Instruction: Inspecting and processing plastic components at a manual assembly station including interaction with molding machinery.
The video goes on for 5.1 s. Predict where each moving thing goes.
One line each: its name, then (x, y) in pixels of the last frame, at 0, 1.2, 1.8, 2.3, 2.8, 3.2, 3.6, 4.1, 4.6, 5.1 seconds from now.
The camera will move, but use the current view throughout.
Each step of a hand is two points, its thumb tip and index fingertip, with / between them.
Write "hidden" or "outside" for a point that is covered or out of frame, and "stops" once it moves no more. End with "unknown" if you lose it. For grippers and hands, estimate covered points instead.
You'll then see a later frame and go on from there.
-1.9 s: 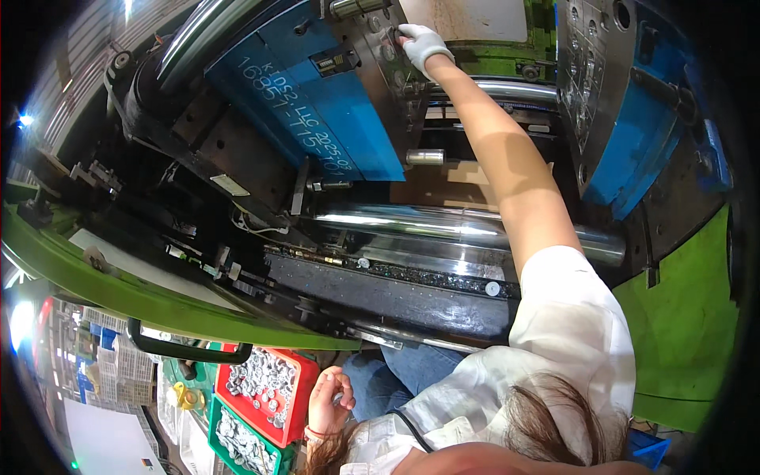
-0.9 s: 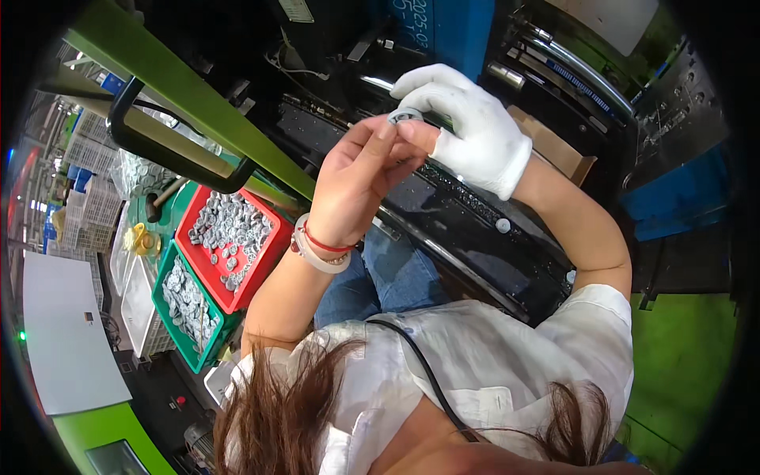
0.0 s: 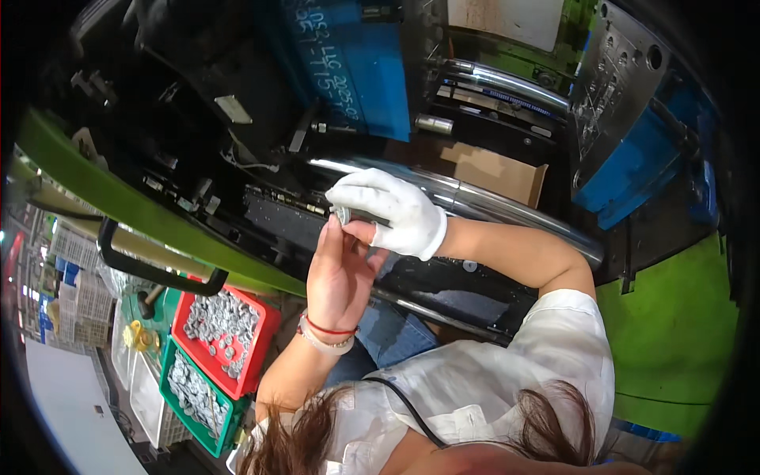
small grey ribbed round insert: (342, 213) outside outside hidden hidden hidden hidden hidden hidden hidden
left hand: (325, 222)/(350, 212) (144, 258)/(112, 266) (144, 259)/(111, 266) (151, 251)/(117, 253) (235, 343)/(216, 338) (212, 403)/(207, 403) (217, 402)/(213, 402) (216, 402)/(213, 402) (214, 403)/(212, 403) (223, 399)/(213, 394)
right hand: (355, 219)/(335, 189) outside outside (457, 8)/(453, 1) (470, 251)/(435, 253) outside outside outside outside (373, 366)/(379, 362)

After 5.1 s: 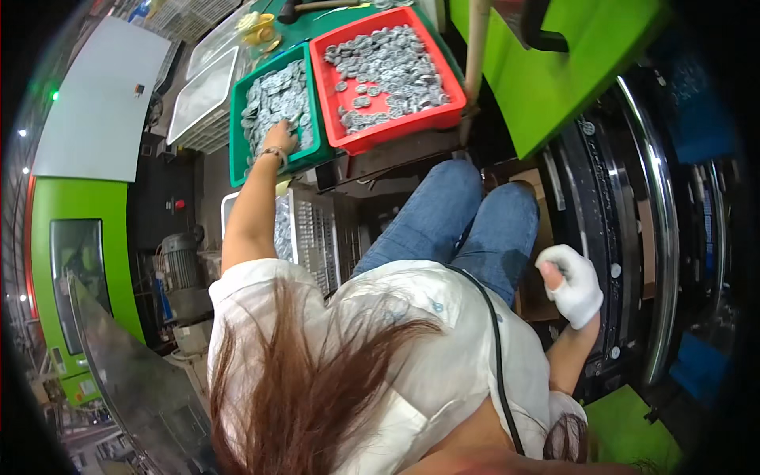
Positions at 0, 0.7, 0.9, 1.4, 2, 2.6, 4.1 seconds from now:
grey disc with holes: hidden hidden (276, 96) (560, 213) (603, 224) (629, 219) (714, 152)
grey disc with holes: hidden hidden hidden (556, 195) (577, 224) (600, 220) (466, 202)
left hand: (294, 137)/(288, 126) (292, 110)/(280, 104) (295, 95)/(285, 93) (558, 199)/(565, 190) (597, 209)/(596, 222) (619, 205)/(615, 218) (480, 185)/(482, 190)
right hand: (543, 262)/(544, 262) (576, 246)/(572, 245) (578, 242)/(573, 241) (564, 218)/(572, 207) (611, 229)/(613, 217) (628, 233)/(637, 208) (714, 152)/(719, 152)

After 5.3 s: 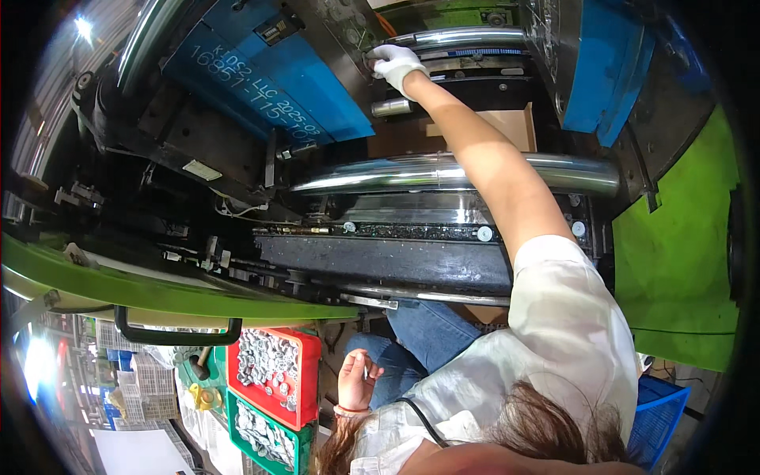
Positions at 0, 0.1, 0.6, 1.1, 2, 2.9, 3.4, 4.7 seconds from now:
grey disc with holes: (366, 370) (366, 371) (370, 354) (339, 260) (336, 262) (397, 43) (376, 48) (374, 45)
left hand: (358, 356)/(365, 354) (358, 356)/(365, 353) (361, 336)/(370, 334) (344, 266)/(314, 241) (339, 277)/(326, 273) (183, 323)/(172, 317) stops
right hand: (372, 63)/(368, 57) (373, 63)/(367, 57) (380, 56)/(375, 47) (340, 257)/(340, 246) (348, 259)/(319, 242) (392, 40)/(395, 31) (374, 48)/(378, 35) (375, 43)/(374, 38)

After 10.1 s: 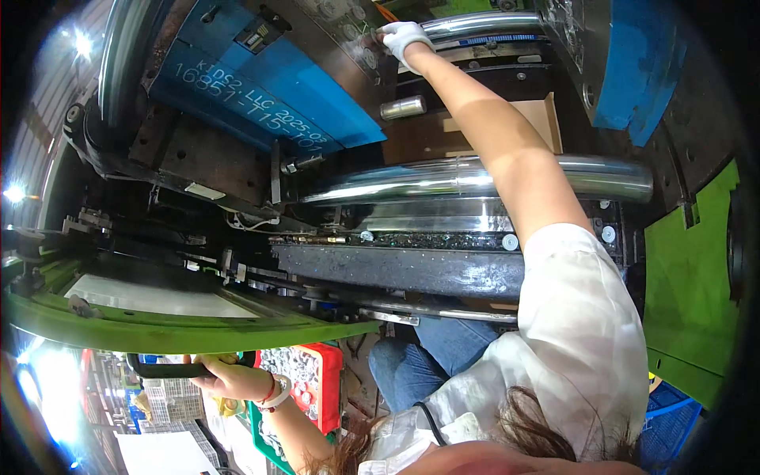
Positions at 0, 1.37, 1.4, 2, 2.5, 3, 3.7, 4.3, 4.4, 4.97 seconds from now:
left hand: (198, 359)/(187, 351) (199, 360)/(189, 352) (199, 359)/(189, 352) (198, 360)/(184, 354) (200, 358)/(185, 353) (199, 359)/(185, 354) (198, 360)/(184, 355) (195, 345)/(186, 340) (192, 336)/(183, 333) (186, 314)/(189, 316)
right hand: (380, 36)/(379, 31) (379, 28)/(376, 26) (381, 29)/(377, 25) (382, 34)/(378, 27) (380, 40)/(380, 27) (377, 39)/(377, 28) (379, 38)/(377, 30) (371, 32)/(370, 11) (378, 79)/(378, 56) (613, 388)/(612, 394)

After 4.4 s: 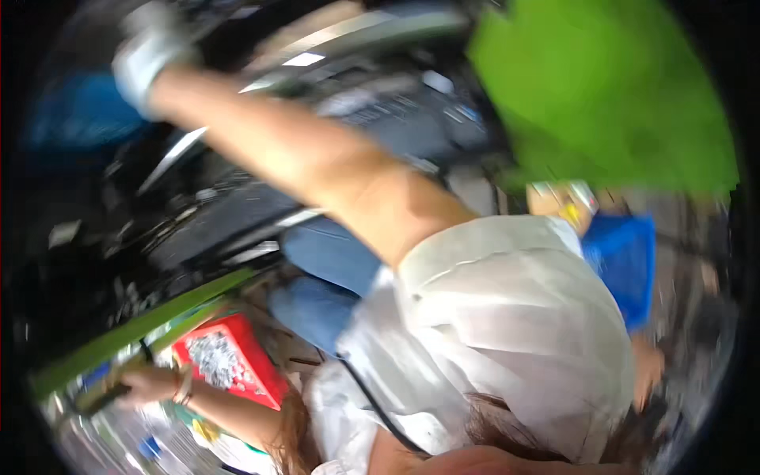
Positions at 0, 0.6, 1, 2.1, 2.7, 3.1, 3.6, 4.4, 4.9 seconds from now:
blue and yellow mallet: hidden (547, 228) (556, 231) (325, 79) outside hidden (141, 2) outside outside
left hand: (115, 371)/(110, 373) (102, 353)/(106, 355) (97, 338)/(91, 345) (111, 354)/(100, 361) (113, 355)/(102, 365) (117, 358)/(108, 365) (117, 363)/(110, 368) stops
right hand: (139, 51)/(139, 33) (537, 241)/(539, 247) (538, 235)/(535, 239) (389, 185)/(374, 175) outside/(160, 24) unknown

